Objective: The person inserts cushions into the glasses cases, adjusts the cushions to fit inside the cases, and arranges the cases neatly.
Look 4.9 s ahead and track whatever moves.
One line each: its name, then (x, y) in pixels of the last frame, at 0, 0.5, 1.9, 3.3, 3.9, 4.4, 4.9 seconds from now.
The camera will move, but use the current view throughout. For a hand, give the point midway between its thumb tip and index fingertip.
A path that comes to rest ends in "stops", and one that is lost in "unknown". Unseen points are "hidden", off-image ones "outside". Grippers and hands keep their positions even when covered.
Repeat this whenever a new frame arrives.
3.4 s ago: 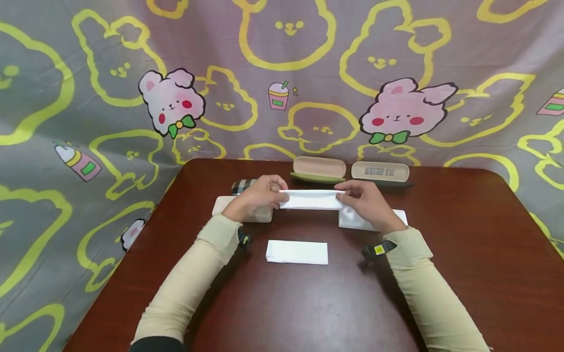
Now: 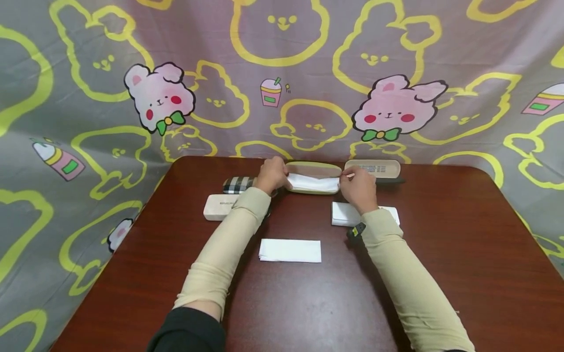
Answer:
olive green glasses case: (314, 175) (314, 175) (315, 177) (316, 183) (327, 178) stops
left hand: (289, 183) (294, 174) (294, 171) (291, 180) (285, 213) (271, 243) (267, 243)
right hand: (343, 174) (338, 166) (337, 172) (339, 180) (328, 200) (315, 239) (319, 245)

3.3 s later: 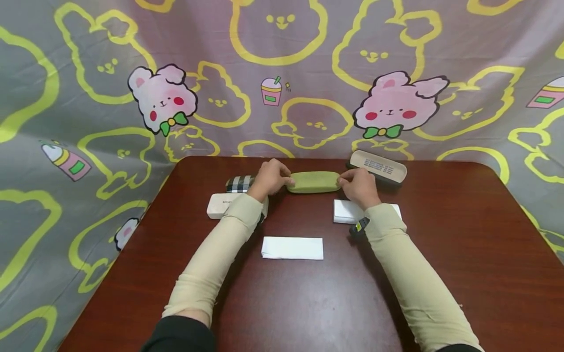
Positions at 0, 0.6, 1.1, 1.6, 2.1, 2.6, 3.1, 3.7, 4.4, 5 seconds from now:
folded white cloth cushion: (293, 248) (293, 248) (293, 247) (293, 246) (303, 229) (326, 215) (357, 192) (377, 165) (381, 168) (379, 179)
left hand: (293, 178) (286, 212) (272, 242) (268, 241) (282, 226) (304, 210) (332, 183) (358, 155) (361, 160) (360, 175)
right hand: (340, 179) (329, 199) (316, 237) (320, 243) (331, 228) (356, 214) (388, 192) (406, 167) (409, 166) (404, 174)

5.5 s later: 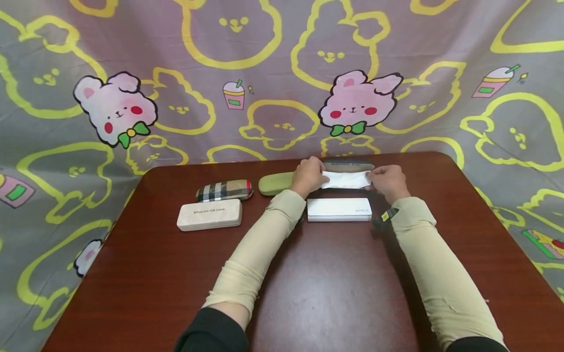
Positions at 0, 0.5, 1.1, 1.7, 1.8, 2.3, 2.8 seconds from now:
left hand: (326, 177) (328, 178) (324, 163) (329, 166) (328, 167) stops
right hand: (368, 175) (368, 176) (369, 176) (375, 173) (378, 167) (370, 166) (370, 171)

